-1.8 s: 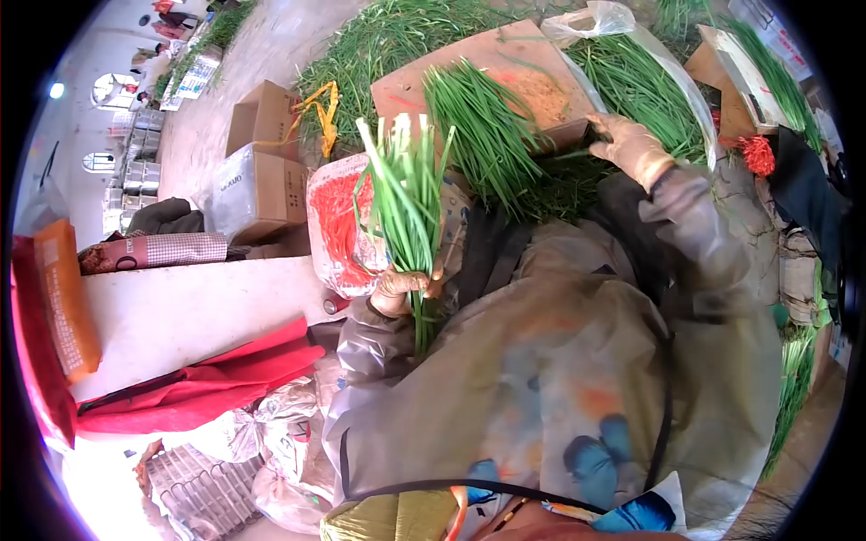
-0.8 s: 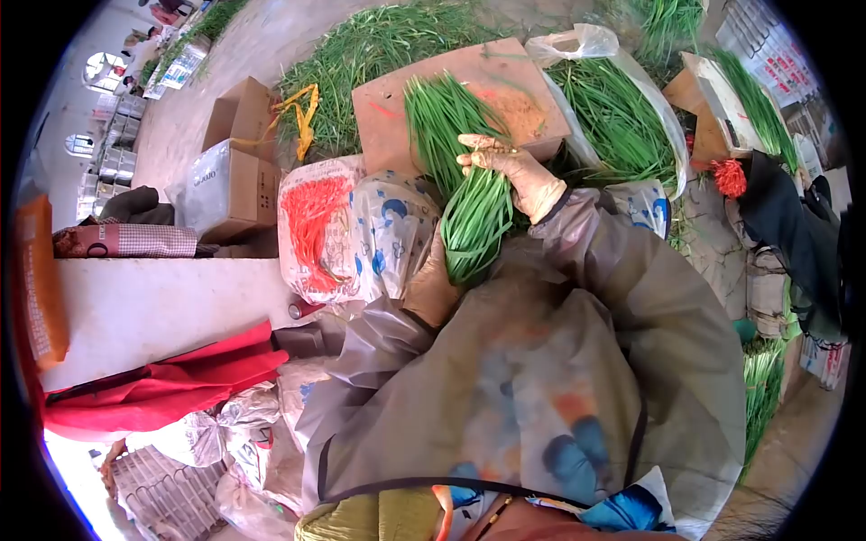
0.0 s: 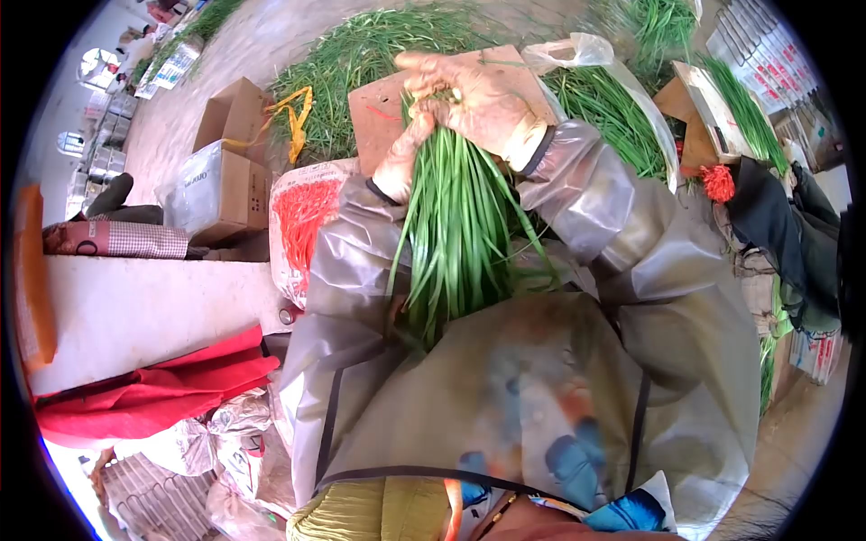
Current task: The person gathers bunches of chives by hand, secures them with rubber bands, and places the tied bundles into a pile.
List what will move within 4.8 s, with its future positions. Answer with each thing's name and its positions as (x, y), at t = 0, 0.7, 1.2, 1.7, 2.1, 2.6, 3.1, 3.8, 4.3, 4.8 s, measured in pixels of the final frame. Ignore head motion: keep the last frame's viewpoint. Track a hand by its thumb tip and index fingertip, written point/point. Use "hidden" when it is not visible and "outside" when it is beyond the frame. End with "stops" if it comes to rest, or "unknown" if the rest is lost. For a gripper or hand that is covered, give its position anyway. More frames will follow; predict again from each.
bunch of green chives: (453, 210) (385, 109) (401, 115) (441, 145) (451, 167) (485, 160) (456, 115) hidden hidden hidden
pile of aligned chives: (484, 130) (484, 130) (484, 130) (484, 130) (484, 130) (484, 130) (419, 110) (447, 130) stops
left hand: (414, 109)/(453, 97) (286, 68)/(296, 63) (268, 83)/(281, 78) (349, 86)/(349, 83) (453, 124)/(436, 108) (477, 118)/(469, 111) (424, 134)/(414, 133) (480, 106)/(483, 91) (543, 142)/(551, 131) (544, 132)/(548, 126)
right hand: (414, 105)/(397, 79) (584, 96)/(573, 88) (619, 90)/(608, 81) (472, 138)/(473, 130) (608, 126)/(603, 117) (477, 202)/(492, 156) (441, 104)/(449, 96) (586, 111)/(599, 102) (553, 102)/(556, 94) (565, 106)/(573, 102)

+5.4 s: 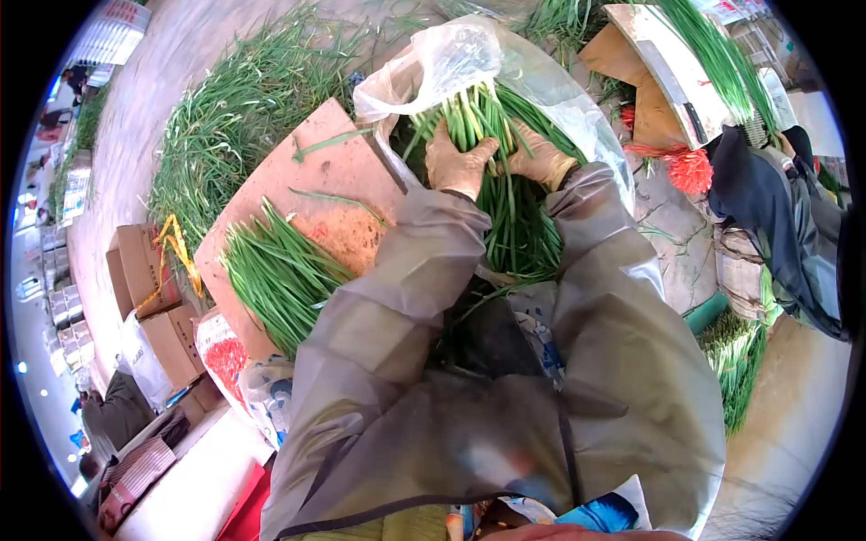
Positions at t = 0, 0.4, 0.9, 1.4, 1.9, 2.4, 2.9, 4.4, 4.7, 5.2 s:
bunch of green chives: (495, 169) (561, 155) (574, 193) (700, 279) (477, 386) (380, 301) (354, 309) (294, 478) (310, 488) (303, 492)
left hand: (492, 143)/(451, 122) (564, 194)/(535, 137) (563, 200)/(547, 150) (478, 237)/(455, 175) (492, 421)/(525, 369) (354, 278)/(401, 245) (316, 297)/(360, 274) (328, 525)/(330, 500) (316, 525)/(344, 495) (325, 532)/(344, 497)
right hand: (493, 159)/(491, 117) (543, 128)/(545, 108) (567, 165)/(576, 123) unknown

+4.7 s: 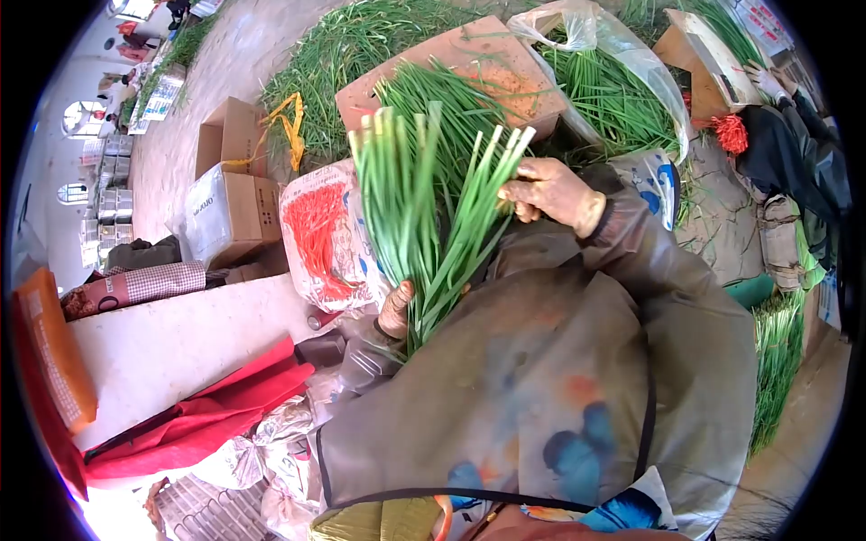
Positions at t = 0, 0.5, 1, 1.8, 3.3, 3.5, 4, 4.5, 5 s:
bunch of green chives: (426, 223) (415, 227) (446, 219) (451, 235) (440, 246) (417, 246) (403, 236) (412, 220) (352, 191)
left hand: (404, 285)/(450, 265) (411, 301)/(450, 266) (433, 317)/(462, 270) (434, 336)/(445, 270) (417, 346)/(429, 275) (407, 348)/(426, 293) (351, 290)/(368, 243) (352, 257)/(364, 208) (367, 261)/(334, 229)
right hand: (501, 189)/(498, 192) (612, 119)/(615, 116) (480, 125)/(464, 126) (542, 84)/(540, 89) (525, 128)/(520, 119) (588, 130)/(593, 121) (550, 124)/(547, 100) (454, 166)/(443, 157) (557, 144)/(543, 130)

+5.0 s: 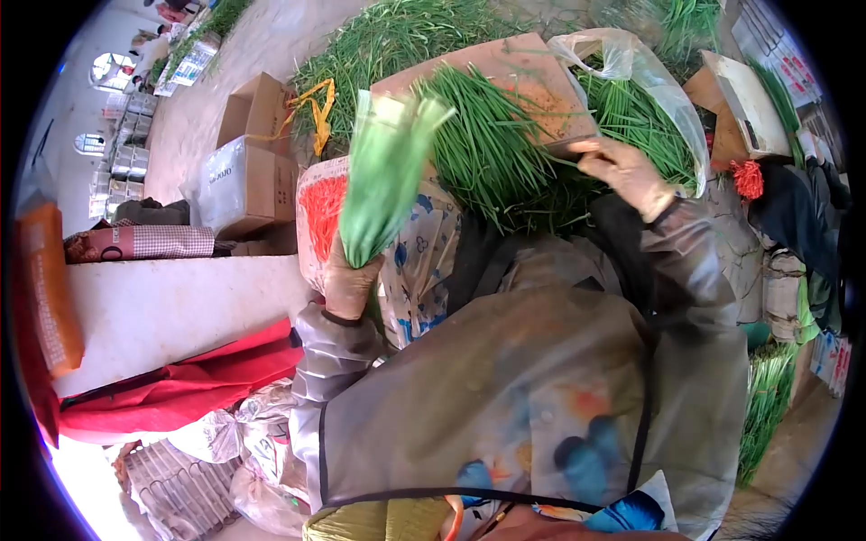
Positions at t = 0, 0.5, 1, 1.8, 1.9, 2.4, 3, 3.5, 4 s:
bunch of green chives: (384, 179) (480, 83) (546, 152) (547, 229) (540, 221) (525, 202) (560, 209) (563, 211) (457, 137)
left hand: (388, 250)/(360, 213) (497, 187)/(460, 131) (469, 140)/(502, 105) (475, 140)/(508, 134) (493, 143)/(506, 139) (506, 155)/(515, 152) (517, 127)/(540, 107) (525, 140)/(532, 126) (325, 99)/(331, 98)
right hand: (586, 165)/(575, 150) (459, 126)/(460, 109) (558, 196)/(546, 177) (488, 177)/(462, 130) (481, 153)/(469, 112) (522, 204)/(526, 197) (550, 140)/(547, 130) (485, 97)/(473, 88) (594, 4)/outside

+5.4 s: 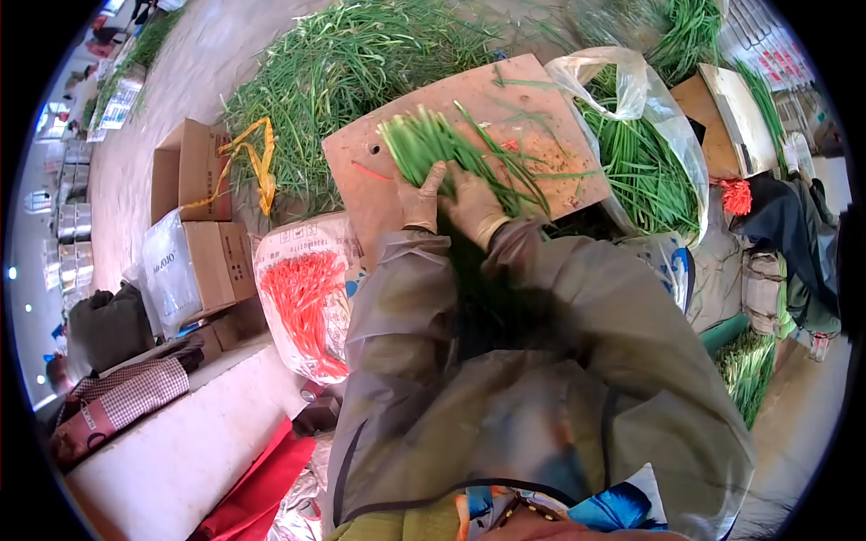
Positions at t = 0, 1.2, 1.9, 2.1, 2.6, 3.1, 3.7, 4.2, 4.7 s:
bunch of green chives: hidden hidden hidden (586, 129) (649, 152) (690, 157) (708, 219) (659, 188) (640, 199)
pile of aligned chives: (447, 173) (461, 198) stops
translucent white plastic bag: (636, 149) (630, 131) (638, 120) (639, 120) (626, 129) stops
left hand: (434, 163)/(414, 156) (595, 95)/(602, 75) (626, 59)/(599, 27) (633, 64)/(607, 29) (660, 151)/(647, 121) (646, 178)/(649, 145) (723, 251)/(720, 219) (639, 174)/(670, 167) (639, 176)/(651, 175)
right hand: (440, 199)/(454, 163) (628, 115)/(635, 98) (583, 119)/(583, 108) (594, 127)/(590, 112) (644, 157)/(649, 124) (697, 143)/(707, 115) (719, 172)/(707, 138) (688, 223)/(671, 176) (669, 235)/(664, 205)

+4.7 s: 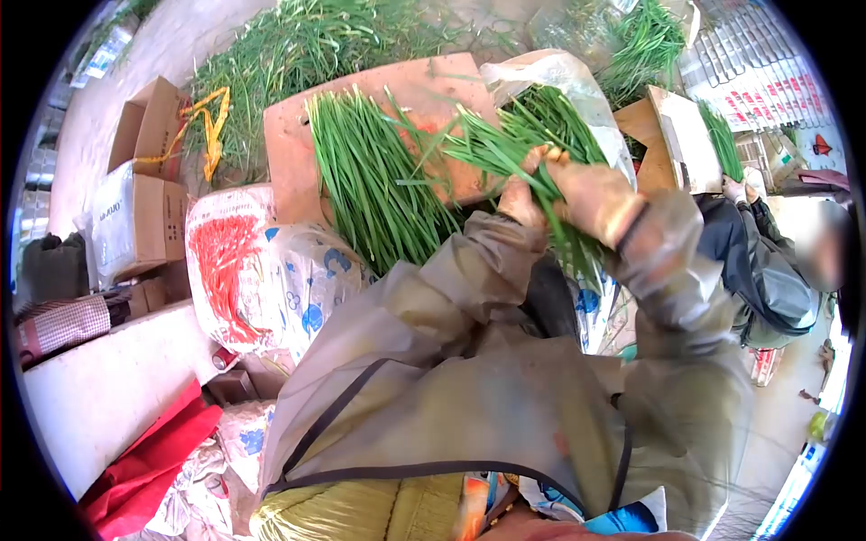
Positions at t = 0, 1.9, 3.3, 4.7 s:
bunch of green chives: (530, 169) (374, 336) (352, 364) (365, 326)
left hand: (531, 148)/(546, 150) (309, 353)/(329, 320) (285, 391)/(311, 369) (365, 415)/(367, 387)
right hand: (560, 204)/(557, 176) (460, 322)/(445, 330) (437, 319)/(435, 320) (498, 252)/(489, 239)

